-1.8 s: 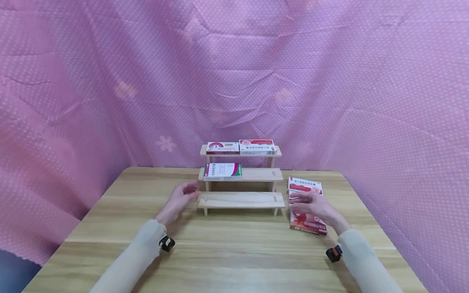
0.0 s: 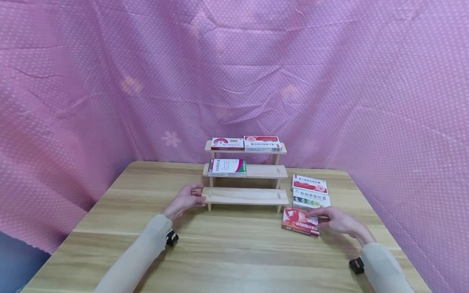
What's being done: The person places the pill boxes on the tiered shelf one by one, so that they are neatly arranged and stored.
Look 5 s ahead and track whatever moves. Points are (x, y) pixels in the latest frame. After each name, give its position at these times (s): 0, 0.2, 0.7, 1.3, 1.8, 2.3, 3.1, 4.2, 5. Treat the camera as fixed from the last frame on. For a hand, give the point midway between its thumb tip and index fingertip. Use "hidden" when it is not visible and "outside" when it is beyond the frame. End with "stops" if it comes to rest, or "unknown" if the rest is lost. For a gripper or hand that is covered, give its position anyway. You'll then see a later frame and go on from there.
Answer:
red pill box: (300, 221) (300, 222) (298, 221) (300, 215) (294, 200) (286, 185) (271, 171) (266, 169) (264, 168)
right hand: (307, 222) (304, 225) (301, 223) (305, 217) (298, 202) (289, 186) (275, 174) (269, 173) (267, 172)

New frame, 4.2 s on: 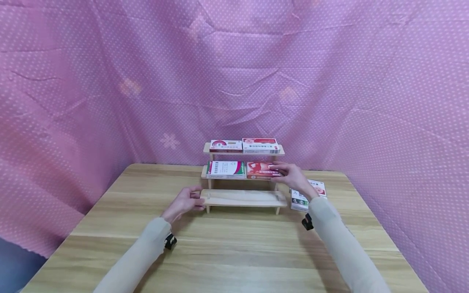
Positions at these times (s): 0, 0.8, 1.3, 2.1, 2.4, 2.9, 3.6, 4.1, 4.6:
right hand: (267, 174) (265, 173) (270, 172) (290, 184) (299, 190) (311, 200) (312, 205) (311, 210) (312, 212)

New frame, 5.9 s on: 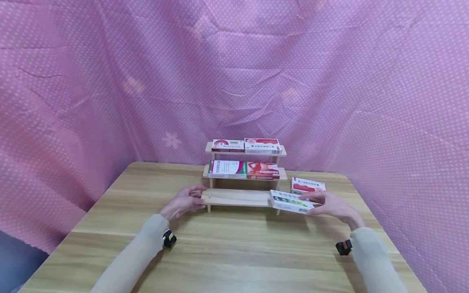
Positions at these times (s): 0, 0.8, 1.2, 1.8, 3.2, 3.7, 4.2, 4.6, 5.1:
white and green pill box: (292, 203) (264, 200) (252, 199) (241, 198) (227, 196) stops
right hand: (300, 205) (271, 203) (260, 202) (248, 201) (233, 198) (235, 197) (242, 195) (255, 195) (271, 191)

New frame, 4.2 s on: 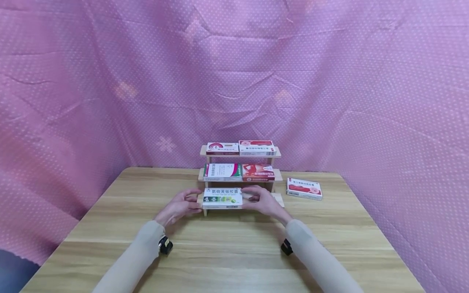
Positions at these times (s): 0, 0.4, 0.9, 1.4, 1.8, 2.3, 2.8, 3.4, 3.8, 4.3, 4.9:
white and red pill box: (304, 188) (304, 188) (304, 188) (304, 188) (304, 188) (304, 188) (302, 188) (302, 194) (303, 198) (303, 197) (297, 202)
right hand: (238, 198) (251, 197) (267, 192) (278, 191) (288, 188) (302, 188) (303, 190) (303, 198) (304, 201) (307, 199) (303, 204)

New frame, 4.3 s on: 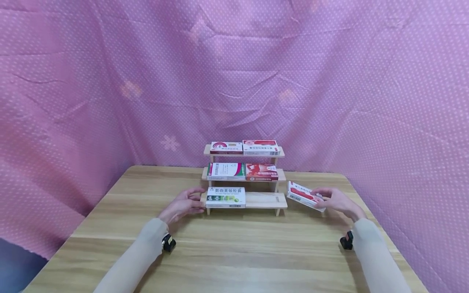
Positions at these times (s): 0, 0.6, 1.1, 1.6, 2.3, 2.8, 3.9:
white and red pill box: (306, 197) (301, 202) (290, 201) (279, 201) (268, 199) stops
right hand: (310, 200) (307, 204) (296, 202) (285, 202) (273, 202) stops

